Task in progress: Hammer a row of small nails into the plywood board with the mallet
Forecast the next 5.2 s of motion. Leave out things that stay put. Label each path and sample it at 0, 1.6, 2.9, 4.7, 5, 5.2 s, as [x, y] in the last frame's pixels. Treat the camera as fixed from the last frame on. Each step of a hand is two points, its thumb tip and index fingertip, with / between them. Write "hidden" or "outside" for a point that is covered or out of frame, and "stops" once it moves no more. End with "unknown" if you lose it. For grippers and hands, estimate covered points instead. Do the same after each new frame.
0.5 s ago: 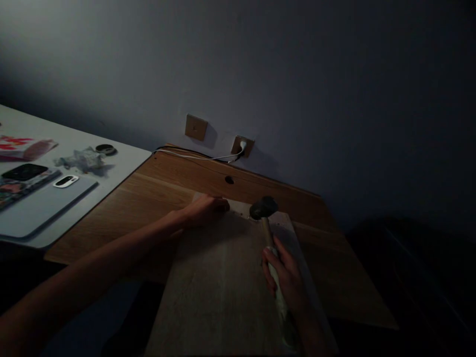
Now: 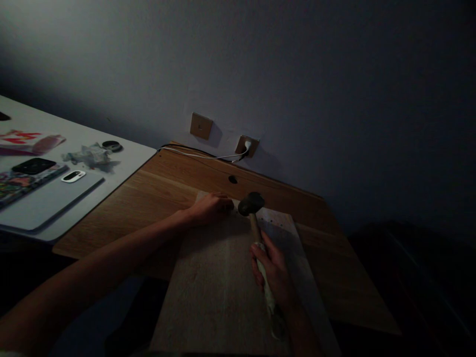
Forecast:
mallet with pale handle: [259, 248] [296, 258] [250, 244] [295, 284] [275, 276] [271, 277]
small metal nail: [233, 206] [240, 214] stops
small metal nail: hidden [273, 259] [224, 203] [223, 204] [226, 206] [229, 207]
left hand: [226, 211]/[231, 210] [264, 265]/[262, 269] [217, 210]/[222, 209] [216, 210]/[223, 204] stops
right hand: [250, 241]/[246, 231] [287, 249]/[284, 248] [239, 240]/[237, 226] [299, 277]/[290, 282] [283, 273]/[268, 275] [275, 283]/[271, 275]

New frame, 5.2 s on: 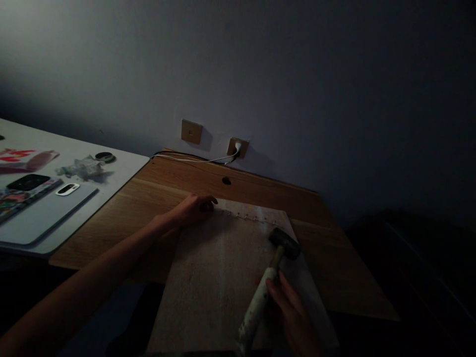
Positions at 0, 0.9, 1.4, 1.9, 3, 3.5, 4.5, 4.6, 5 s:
mallet with pale handle: [270, 275] [252, 264] stops
plywood board: [238, 278] [253, 268] [314, 270] [314, 269] [230, 255] stops
small metal nail: [222, 208] [231, 212] [231, 212] [231, 212] [231, 212] hidden hidden hidden hidden
small metal nail: [266, 221] [266, 221] [266, 221] [266, 221] [266, 221] [266, 221] [256, 210] [255, 211] hidden
small metal nail: [275, 223] [275, 223] [275, 223] [275, 223] [275, 223] [266, 212] hidden hidden hidden
left hand: [208, 212]/[217, 205] [215, 263]/[222, 247] [281, 290]/[282, 262] [287, 287]/[285, 269] [192, 224]/[194, 220] [205, 206]/[213, 201] [214, 202]/[214, 200] [212, 204]/[214, 203] [213, 204]/[215, 205]
right hand: [269, 278]/[267, 272] [315, 284]/[307, 269] [369, 286]/[363, 278] [383, 294]/[388, 294] [308, 285]/[302, 271] [264, 212]/[267, 216] [254, 208]/[259, 211] [255, 210]/[258, 212] [266, 192]/[265, 200]

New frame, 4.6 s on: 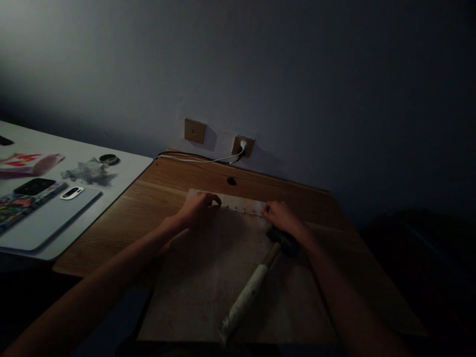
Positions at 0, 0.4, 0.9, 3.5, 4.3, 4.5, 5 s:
plywood board: [237, 264] [237, 264] [237, 264] [237, 264] [236, 263] [236, 263] [191, 242]
left hand: [217, 206]/[219, 205] [218, 206]/[220, 208] [226, 193]/[222, 200] [234, 195]/[231, 206] [232, 259]/[238, 242] [213, 259]/[216, 248] unknown
right hand: [263, 212]/[266, 215] [275, 194]/[274, 202] [254, 212]/[258, 214] [233, 199]/[223, 193] [309, 269]/[305, 261] [303, 275]/[303, 266] [259, 266]/[257, 254]

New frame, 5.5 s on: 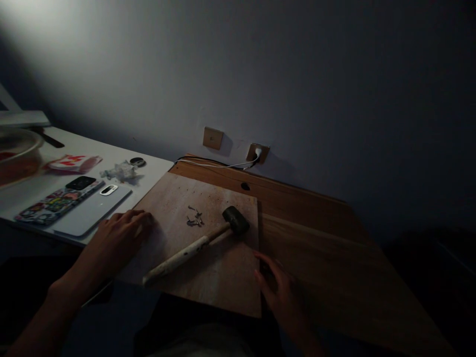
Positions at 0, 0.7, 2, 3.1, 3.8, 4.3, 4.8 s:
mallet with pale handle: [202, 242] [202, 242] [335, 296] [334, 297] [340, 301] stops
plywood board: [199, 239] [266, 275] stops
left hand: [145, 227]/[151, 225] [220, 257]/[223, 252] [281, 226]/[289, 227] [304, 239]/[306, 235] [297, 230]/[300, 232] stops
right hand: [258, 268]/[252, 255] [344, 298]/[344, 289] [326, 288]/[321, 270] [326, 287]/[318, 276] [330, 288]/[322, 279] [330, 287]/[320, 277] [330, 288]/[325, 275]

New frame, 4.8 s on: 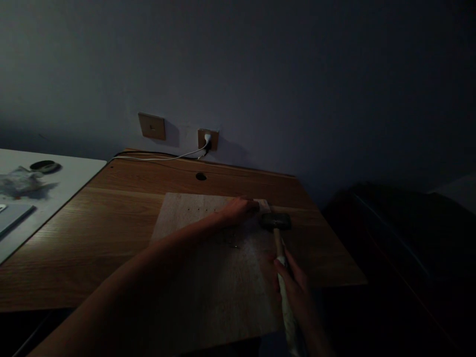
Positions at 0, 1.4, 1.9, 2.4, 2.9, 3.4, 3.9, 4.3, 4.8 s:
mallet with pale handle: [282, 266] [276, 247] [278, 250] [279, 252] [280, 255] [281, 254] [268, 244] [267, 244] [271, 254]
left hand: [253, 212]/[256, 214] [255, 214]/[259, 204] [250, 215]/[257, 206] [226, 228]/[228, 232] [240, 210]/[248, 211] [241, 211]/[247, 212] [244, 211]/[250, 202] stops
right hand: [276, 257]/[276, 246] [268, 245]/[272, 226] [270, 247]/[274, 231] unknown

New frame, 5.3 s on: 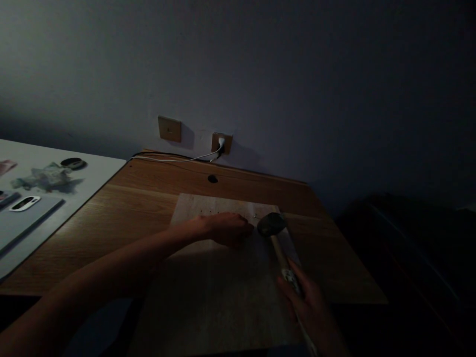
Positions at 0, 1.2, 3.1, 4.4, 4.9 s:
mallet with pale handle: [288, 273] [286, 271] hidden [281, 268] [276, 267]
left hand: [238, 244]/[242, 242] [243, 213]/[247, 214] [243, 215]/[250, 203] [230, 209]/[238, 211] [231, 212]/[238, 215]

